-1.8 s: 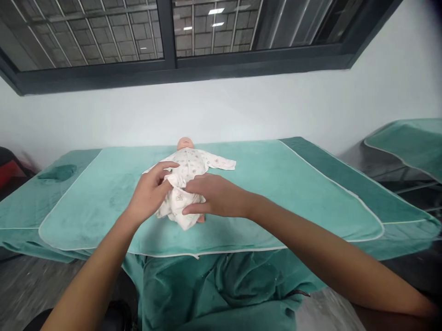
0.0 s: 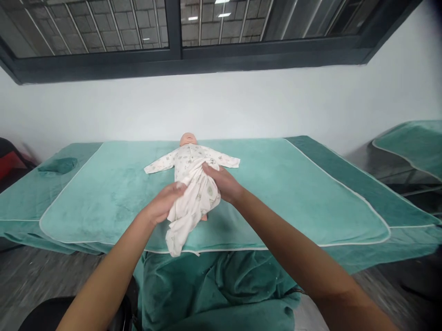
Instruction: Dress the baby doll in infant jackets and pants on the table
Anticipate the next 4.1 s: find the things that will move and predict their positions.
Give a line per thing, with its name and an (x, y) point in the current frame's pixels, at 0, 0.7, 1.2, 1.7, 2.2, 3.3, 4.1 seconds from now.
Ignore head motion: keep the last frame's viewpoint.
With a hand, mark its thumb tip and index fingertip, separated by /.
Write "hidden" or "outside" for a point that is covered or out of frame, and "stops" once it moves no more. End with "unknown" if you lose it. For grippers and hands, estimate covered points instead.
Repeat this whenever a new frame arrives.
white patterned infant pants: (193, 202) (201, 227) (205, 217) (195, 199) stops
left hand: (192, 189)/(197, 188) (203, 209)/(204, 211) (220, 198)/(219, 194) (195, 176)/(196, 171) (185, 174)/(186, 172) (180, 172)/(177, 176) (187, 180)/(179, 184)
right hand: (200, 167)/(191, 170) (210, 213)/(208, 210) unknown

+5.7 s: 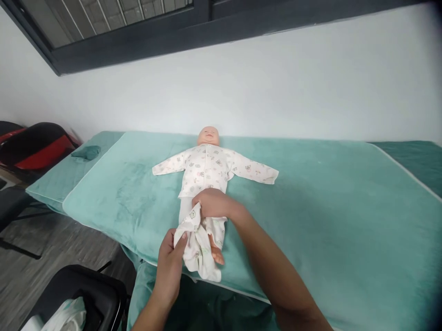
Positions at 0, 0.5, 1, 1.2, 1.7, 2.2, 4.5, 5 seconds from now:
white patterned infant pants: (200, 243) (195, 242) (197, 237) (194, 233) (194, 234) (193, 235) (185, 228) (188, 218)
left hand: (185, 231)/(187, 235) (180, 246)/(181, 244) (179, 230)/(181, 232) (176, 215)/(177, 218) (182, 226)/(181, 223) (181, 232)/(172, 225) (173, 197)/(172, 195) (178, 190)/(174, 188)
right hand: (199, 216)/(201, 216) (200, 216)/(200, 216) (195, 210)/(195, 210) (191, 209)/(196, 206) (188, 220)/(197, 210) (189, 219)/(195, 211) (188, 209)/(186, 206) (193, 196)/(193, 197)

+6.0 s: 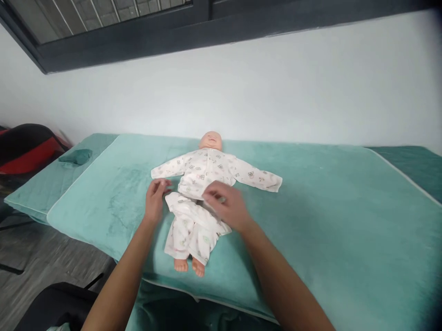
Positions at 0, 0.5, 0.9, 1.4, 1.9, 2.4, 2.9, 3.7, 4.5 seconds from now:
white patterned infant pants: (193, 230) (193, 230) (193, 230) (193, 230) (193, 230) (193, 230) (193, 230) (195, 228) (200, 213)
left hand: (167, 183)/(169, 184) (196, 196)/(197, 192) (156, 180)/(156, 180) (203, 157)/(207, 157) (169, 152)/(169, 150) (178, 174)/(174, 172) (158, 181)/(159, 176) (180, 204)/(176, 206) (188, 171)/(185, 177)
right hand: (202, 195)/(206, 199) (212, 193)/(213, 195) (268, 199)/(272, 202) (210, 152)/(210, 154) (251, 161)/(254, 164) (250, 187)/(258, 181) (234, 202)/(234, 200) (224, 196)/(227, 199) (226, 175)/(229, 180)

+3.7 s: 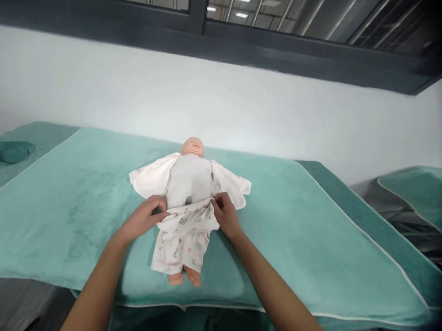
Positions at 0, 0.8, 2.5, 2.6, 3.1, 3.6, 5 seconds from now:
white patterned infant pants: (184, 235) (186, 219) (188, 216) (188, 216) (188, 215) (188, 213) (188, 211)
left hand: (170, 211)/(164, 214) (176, 175)/(172, 182) (171, 168)/(167, 172) (170, 166)/(166, 171) (176, 170)/(175, 170) (179, 156)/(176, 161) (178, 183)/(180, 176)
right hand: (212, 200)/(214, 203) (211, 180)/(213, 185) (211, 175)/(206, 181) (211, 174)/(208, 181) (206, 172)/(206, 168) (202, 160)/(205, 164) (208, 182)/(205, 179)

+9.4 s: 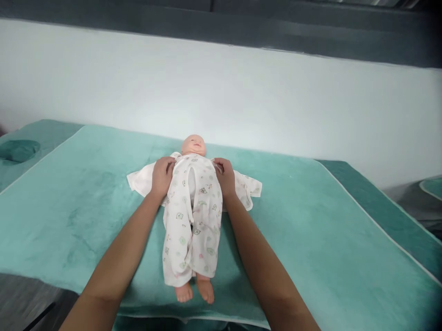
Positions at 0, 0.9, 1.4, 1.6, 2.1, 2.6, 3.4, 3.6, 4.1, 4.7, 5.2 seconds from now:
white patterned infant pants: (193, 218) (191, 215) (190, 226) (193, 227) (193, 213) (194, 226) (191, 219) (196, 216) (195, 213) (191, 215) (193, 219)
left hand: (173, 164)/(177, 162) (178, 291)/(184, 274) (167, 297)/(160, 296) (178, 309)/(183, 297) (196, 277)/(202, 270) (190, 300)/(197, 306) (161, 209)/(166, 199) (173, 201)/(177, 200) (183, 209)/(186, 200) (175, 206)/(174, 209) (170, 224)/(176, 225)
right hand: (216, 167)/(214, 162) (193, 279)/(184, 277) (198, 320)/(187, 313) (221, 284)/(216, 273) (218, 278)/(212, 279) (229, 298)/(223, 298) (216, 219)/(208, 209) (210, 218)/(203, 211) (209, 209)/(206, 206) (215, 217)/(205, 218) (228, 226)/(222, 235)

